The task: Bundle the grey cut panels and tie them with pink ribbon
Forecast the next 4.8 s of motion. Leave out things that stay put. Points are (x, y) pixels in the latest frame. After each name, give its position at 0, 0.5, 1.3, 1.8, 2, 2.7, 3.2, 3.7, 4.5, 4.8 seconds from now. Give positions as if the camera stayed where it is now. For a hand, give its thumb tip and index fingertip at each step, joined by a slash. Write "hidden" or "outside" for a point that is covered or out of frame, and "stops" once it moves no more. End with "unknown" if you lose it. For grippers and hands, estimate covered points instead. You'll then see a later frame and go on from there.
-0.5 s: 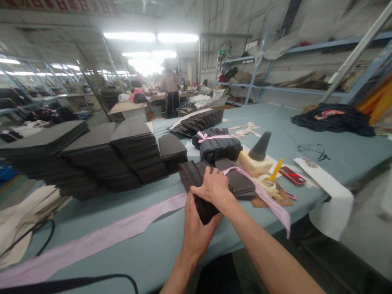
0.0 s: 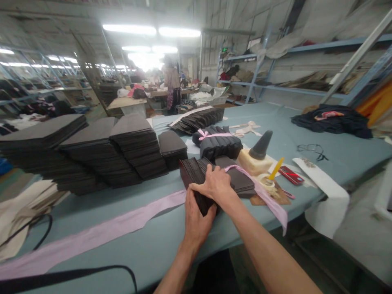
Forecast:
left hand: (212, 203)/(197, 185) (208, 203)/(195, 186) (180, 204)/(179, 196) (193, 210)/(191, 196) (193, 210)/(193, 196) (172, 169)/(166, 165) (176, 147)/(175, 140) (173, 138)/(166, 134) unknown

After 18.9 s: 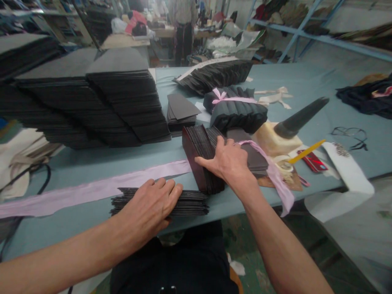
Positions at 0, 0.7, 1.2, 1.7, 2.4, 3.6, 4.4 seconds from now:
stack of grey cut panels: (160, 203) (161, 203) (149, 190) (165, 199) (154, 175) (177, 168) (186, 168)
left hand: (164, 214)/(176, 194) (152, 214)/(159, 199) (156, 220)/(155, 203) (163, 216)/(160, 197) (154, 175)/(145, 171) (183, 158)/(177, 160) (200, 150)/(194, 149)

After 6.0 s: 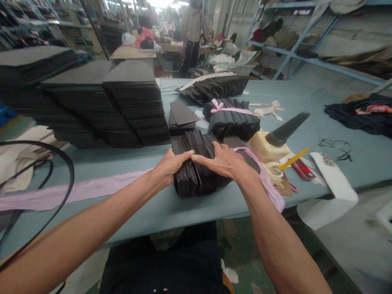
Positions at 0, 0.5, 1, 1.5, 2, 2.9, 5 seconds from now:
left hand: (197, 151)/(193, 149) (199, 154)/(192, 150) (196, 150)/(190, 148) (193, 152)/(194, 150) (193, 150)/(192, 152) (184, 152)/(186, 149) (175, 151)/(180, 152)
right hand: (194, 156)/(214, 145) (195, 159)/(216, 145) (194, 160)/(216, 143) (198, 144)/(222, 144) (191, 146)/(217, 137) (190, 150)/(207, 140) (188, 149)/(211, 139)

